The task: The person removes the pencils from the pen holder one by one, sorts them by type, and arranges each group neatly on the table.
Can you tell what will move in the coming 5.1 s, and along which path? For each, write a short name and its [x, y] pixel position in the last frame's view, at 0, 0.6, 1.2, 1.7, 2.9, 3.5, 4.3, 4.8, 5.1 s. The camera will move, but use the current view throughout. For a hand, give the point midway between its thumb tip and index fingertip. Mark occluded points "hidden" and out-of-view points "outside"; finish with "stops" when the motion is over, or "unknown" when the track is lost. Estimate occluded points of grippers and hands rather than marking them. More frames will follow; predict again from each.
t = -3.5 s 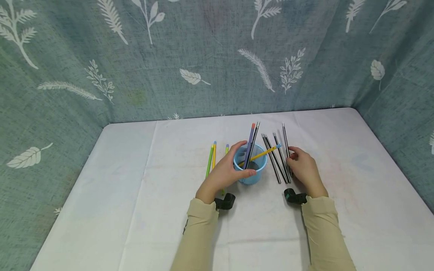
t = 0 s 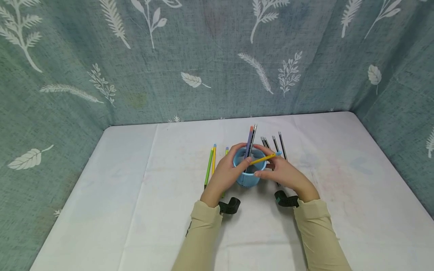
purple pencil with orange eraser: [248, 147] [249, 146] [249, 150] [248, 151] [238, 144] [234, 141] [223, 138] [223, 139] [222, 142]

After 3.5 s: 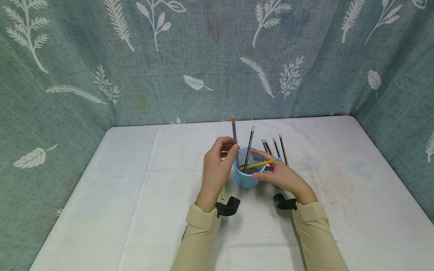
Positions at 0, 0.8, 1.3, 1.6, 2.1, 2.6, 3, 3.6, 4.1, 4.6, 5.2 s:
purple pencil with orange eraser: [235, 142] [225, 140] [225, 141] [224, 143] [223, 146] [223, 147] [224, 151] [224, 157] [226, 162] [226, 169] [227, 171]
left hand: [229, 143] [219, 141] [218, 142] [217, 142] [216, 145] [216, 145] [216, 147] [215, 151] [218, 157] [221, 163] [224, 152]

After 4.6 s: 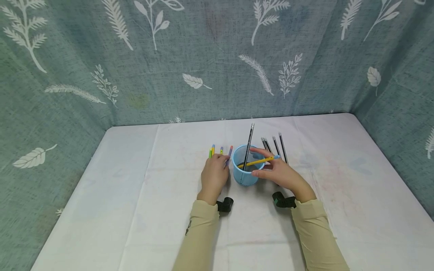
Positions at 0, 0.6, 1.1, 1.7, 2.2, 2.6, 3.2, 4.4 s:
black and silver striped pencil: [248, 148] [248, 148] [248, 148] [248, 148] [247, 150] [248, 151] [254, 153] [271, 144]
left hand: [221, 161] [224, 151] [236, 154] [239, 158] [241, 161] [241, 162] [245, 164] [247, 166]
right hand: [243, 160] [243, 160] [245, 155] [242, 152] [240, 151] [241, 151] [242, 151] [260, 140]

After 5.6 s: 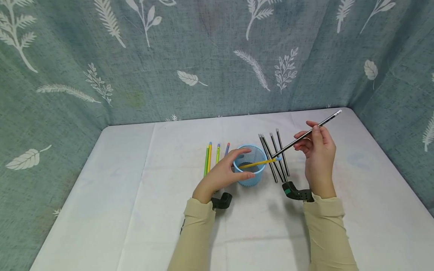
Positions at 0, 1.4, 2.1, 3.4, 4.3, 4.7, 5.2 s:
black and silver striped pencil: [307, 134] [295, 156] [292, 158] stops
right hand: [301, 125] [286, 147] [283, 152] [282, 153] [272, 141] [254, 145] [247, 150]

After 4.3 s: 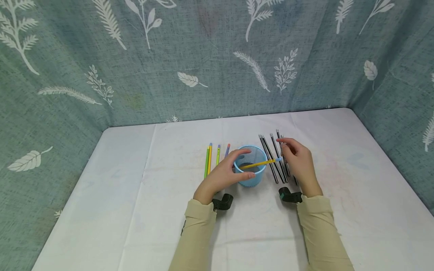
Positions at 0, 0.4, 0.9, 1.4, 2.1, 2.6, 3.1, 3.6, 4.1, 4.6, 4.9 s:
yellow pencil with blue eraser: [261, 163] [261, 163] [261, 163] [261, 163] [251, 168] [251, 169] [252, 168] [251, 165] [237, 148] [218, 145] [212, 144]
left hand: [244, 162] [243, 161] [242, 159] [244, 161] [243, 170] [242, 170] [243, 170] [242, 168] [229, 150] [208, 141] [201, 140]
right hand: [272, 142] [254, 145] [247, 151] [244, 155] stops

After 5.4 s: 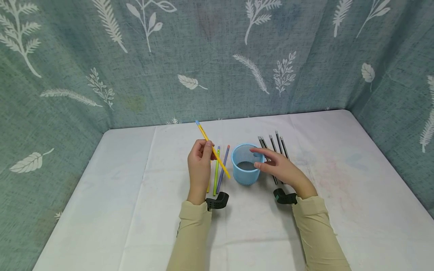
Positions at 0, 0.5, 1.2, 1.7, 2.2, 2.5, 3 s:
yellow pencil with blue eraser: [214, 150] [219, 152] [223, 156] [227, 162] [227, 166] stops
left hand: [205, 144] [212, 146] [217, 150] [220, 155] [222, 158] stops

